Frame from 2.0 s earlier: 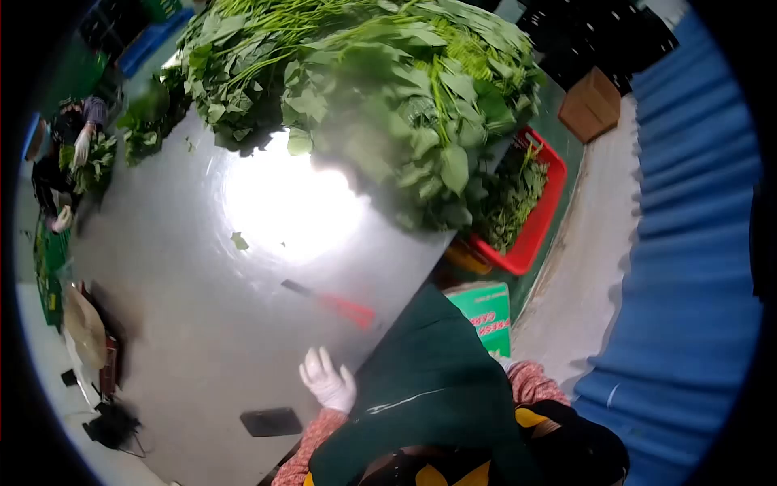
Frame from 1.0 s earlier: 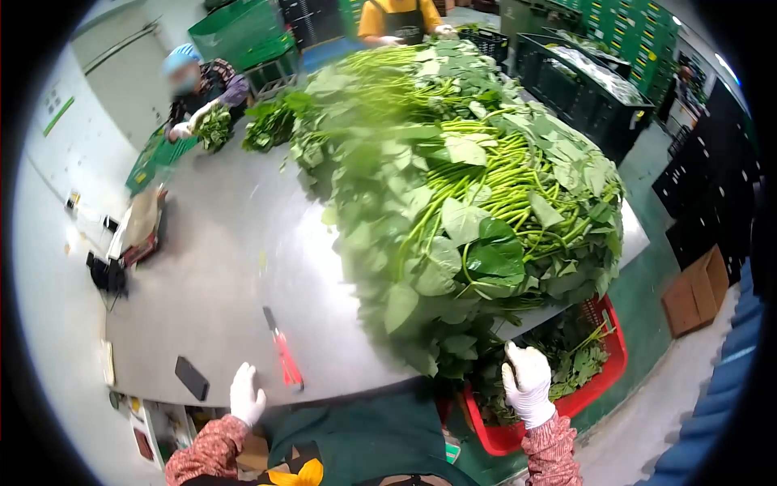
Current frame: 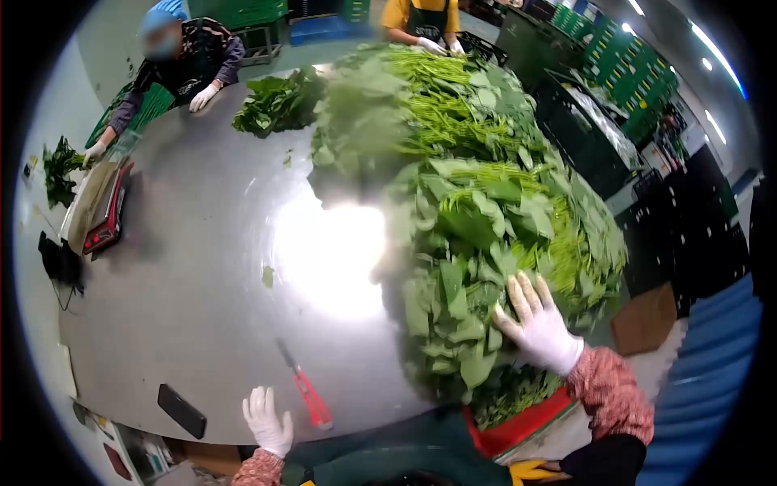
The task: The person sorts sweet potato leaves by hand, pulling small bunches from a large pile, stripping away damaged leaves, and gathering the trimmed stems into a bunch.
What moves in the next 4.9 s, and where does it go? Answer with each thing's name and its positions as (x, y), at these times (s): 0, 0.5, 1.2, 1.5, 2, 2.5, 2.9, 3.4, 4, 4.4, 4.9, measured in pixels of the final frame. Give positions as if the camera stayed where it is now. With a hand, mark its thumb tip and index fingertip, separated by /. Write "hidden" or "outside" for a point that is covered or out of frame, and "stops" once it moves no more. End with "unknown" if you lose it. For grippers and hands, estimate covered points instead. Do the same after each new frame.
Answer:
large loose bunch of sweet potato leaves: (480, 225) (480, 225) (480, 225) (408, 213) (334, 258) (316, 302) (342, 319) (319, 337) stops
small bunch of trimmed sweet potato stems: hidden hidden hidden hidden hidden hidden hidden (369, 306) (331, 326) (292, 338) (315, 341)
left hand: (287, 418)/(269, 392) (408, 415)/(415, 401) (403, 320)/(402, 318) (403, 304)/(407, 297) (348, 297)/(353, 288) (328, 330)/(322, 315) (327, 420)/(317, 395) (272, 414)/(249, 392) (348, 404)/(340, 378) (361, 393)/(361, 390) (361, 407)/(369, 393)
right hand: (513, 325)/(495, 308) (486, 278)/(472, 253) (512, 142)/(509, 134) (479, 188)/(496, 188) (386, 325)/(386, 300) (390, 346)/(398, 320) (390, 368)/(398, 346) (385, 352)/(392, 340) (402, 366)/(403, 353) (373, 405)/(370, 397) (373, 412)/(368, 405)

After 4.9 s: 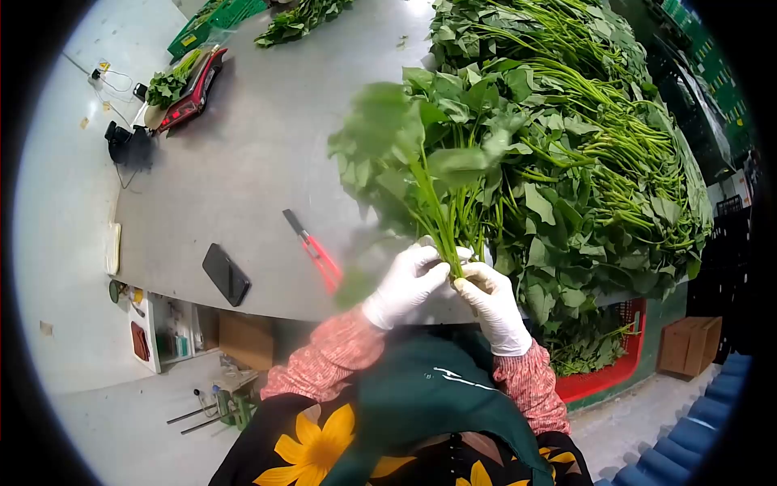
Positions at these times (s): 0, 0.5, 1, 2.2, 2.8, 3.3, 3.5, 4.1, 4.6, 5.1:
small bunch of trimmed sweet potato stems: (419, 176) (399, 188) (384, 226) (350, 209) (370, 213) (373, 214) (381, 215) (324, 191) (397, 192) (414, 199)
sweet potato leaf with stalk: hidden (456, 156) (641, 192) hidden hidden hidden hidden hidden hidden hidden
leafy sweet potato sprig: hidden hidden hidden hidden hidden hidden hidden hidden (461, 203) (506, 225)
left hand: (451, 269)/(464, 255) (459, 267)/(463, 254) (480, 266)/(486, 256) (430, 240)/(435, 229) (460, 268)/(472, 245) (465, 268)/(474, 255) (454, 263)/(463, 251) (389, 239)/(405, 249) (453, 254)/(455, 248) (464, 252)/(465, 240)
right hand: (459, 282)/(454, 275) (469, 277)/(471, 266) (602, 278)/(593, 267) (571, 267)/(559, 267) (466, 277)/(469, 266) (466, 283)/(471, 270) (470, 278)/(476, 273) (463, 233)/(479, 230) (457, 274)/(475, 256) (467, 270)/(481, 249)

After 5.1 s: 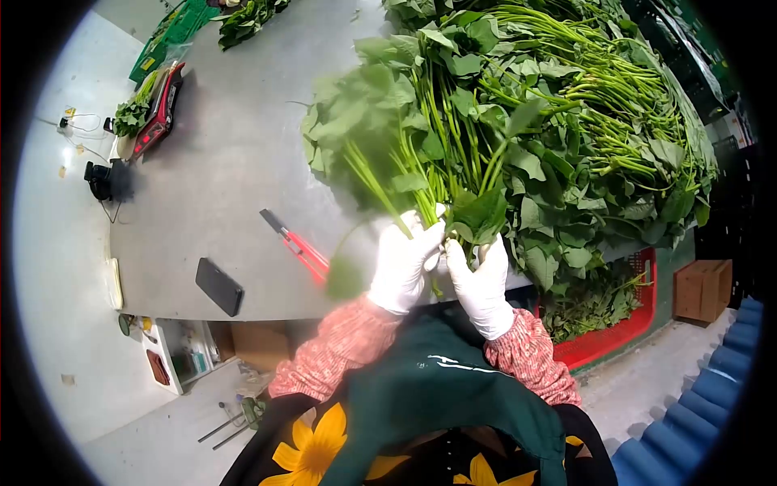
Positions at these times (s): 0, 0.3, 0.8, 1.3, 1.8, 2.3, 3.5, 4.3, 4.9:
small bunch of trimmed sweet potato stems: (379, 176) (367, 176) (332, 153) (357, 163) (419, 162) (421, 171) (428, 176) (414, 184) (320, 179)
leafy sweet potato sprig: (488, 188) (510, 191) (634, 197) hidden hidden hidden hidden hidden hidden
left hand: (443, 226)/(443, 211) (436, 225)/(443, 208) (382, 200)/(386, 188) (426, 226)/(433, 209) (452, 263)/(459, 252) (441, 260)/(451, 256) (451, 274)/(463, 274) (459, 267)/(461, 254) (381, 232)/(383, 227)
right hand: (450, 245)/(463, 219) (450, 249)/(465, 217) (598, 269)/(586, 261) (593, 248)/(600, 232) (446, 230)/(446, 223) (448, 231)/(447, 223) (458, 233)/(462, 221) (522, 238)/(531, 206) (483, 242)/(475, 225)

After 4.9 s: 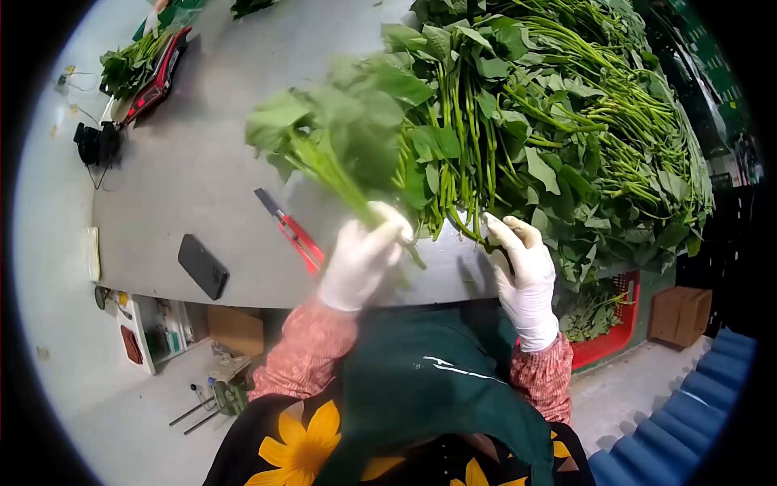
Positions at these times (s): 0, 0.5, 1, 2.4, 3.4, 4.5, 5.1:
small bunch of trimmed sweet potato stems: (338, 164) (214, 177) (243, 185) (80, 374) (368, 161) (391, 139) (354, 151)
leafy sweet potato stem: hidden hidden (480, 128) (477, 117) (450, 124) hidden hidden
left hand: (399, 229)/(400, 223) (331, 236)/(337, 239) (353, 237)/(387, 239) (213, 360)/(212, 356) (426, 233)/(432, 231) (436, 274)/(438, 249) (437, 273)/(443, 242)
right hand: (498, 249)/(495, 232) (440, 223)/(448, 228) (475, 203)/(487, 189) (459, 242)/(458, 226) (434, 253)/(443, 246) (452, 267)/(462, 237) (451, 254)/(455, 248)

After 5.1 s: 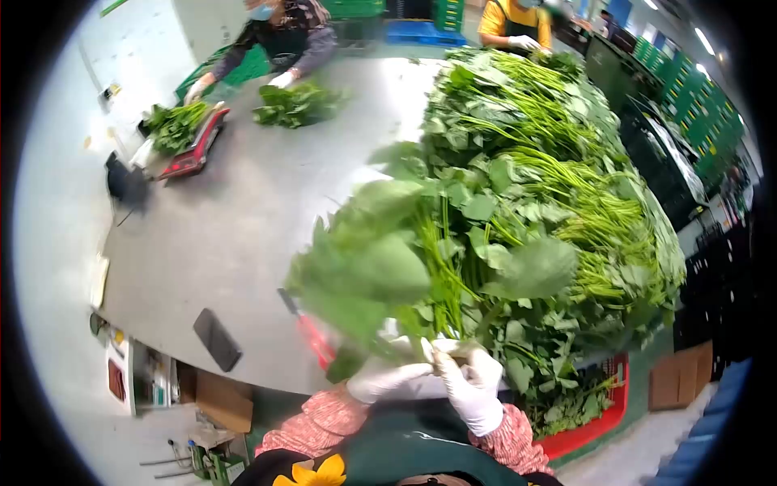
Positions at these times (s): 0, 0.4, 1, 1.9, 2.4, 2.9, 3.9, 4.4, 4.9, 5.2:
small bunch of trimmed sweet potato stems: (376, 279) (419, 309) (384, 262) (389, 296) (403, 289) (406, 284) (274, 289) (342, 284) (355, 296) (353, 296)
leafy sweet potato stem: hidden hidden hidden hidden hidden hidden (438, 229) (403, 263) (459, 284) (484, 297)
left hand: (431, 368)/(436, 347) (455, 369)/(462, 359) (394, 316)/(407, 285) (394, 323)/(411, 315) (404, 343)/(407, 321) (390, 345)/(399, 323) (359, 318)/(374, 313) (400, 354)/(409, 342) (414, 361)/(419, 353) (411, 359)/(415, 351)
right hand: (441, 355)/(444, 350) (493, 365)/(492, 358) (626, 362)/(615, 346) (488, 294)/(493, 267) (497, 294)/(496, 273) (535, 297)/(530, 292) (450, 326)/(451, 311) (418, 374)/(418, 366) (418, 359)/(421, 339) (436, 359)/(433, 347)

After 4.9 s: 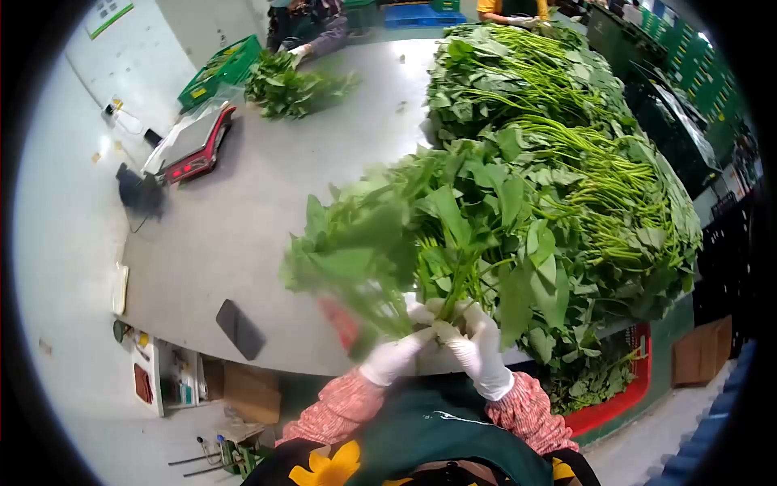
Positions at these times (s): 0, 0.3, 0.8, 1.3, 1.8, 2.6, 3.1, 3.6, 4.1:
small bunch of trimmed sweet potato stems: (370, 267) (369, 268) (312, 234) (317, 251) (368, 255) (363, 254) (358, 255) (395, 258) (423, 254)
leafy sweet potato stem: (474, 249) (499, 261) hidden hidden hidden hidden hidden hidden hidden
leafy sweet potato stem: hidden hidden (471, 248) (458, 240) (440, 209) hidden hidden hidden hidden
left hand: (434, 330)/(438, 322) (430, 328)/(434, 320) (366, 279)/(370, 285) (374, 297)/(376, 301) (425, 310)/(424, 302) (412, 289)/(419, 283) (401, 287)/(404, 290) (437, 321)/(446, 314) (448, 351)/(459, 340)
right hand: (437, 327)/(439, 307) (456, 327)/(451, 315) (554, 305)/(552, 273) (478, 292)/(486, 285) (470, 313)/(469, 303) (588, 287)/(577, 262) (558, 298)/(541, 295) (491, 315)/(494, 297) (495, 310)/(491, 289)

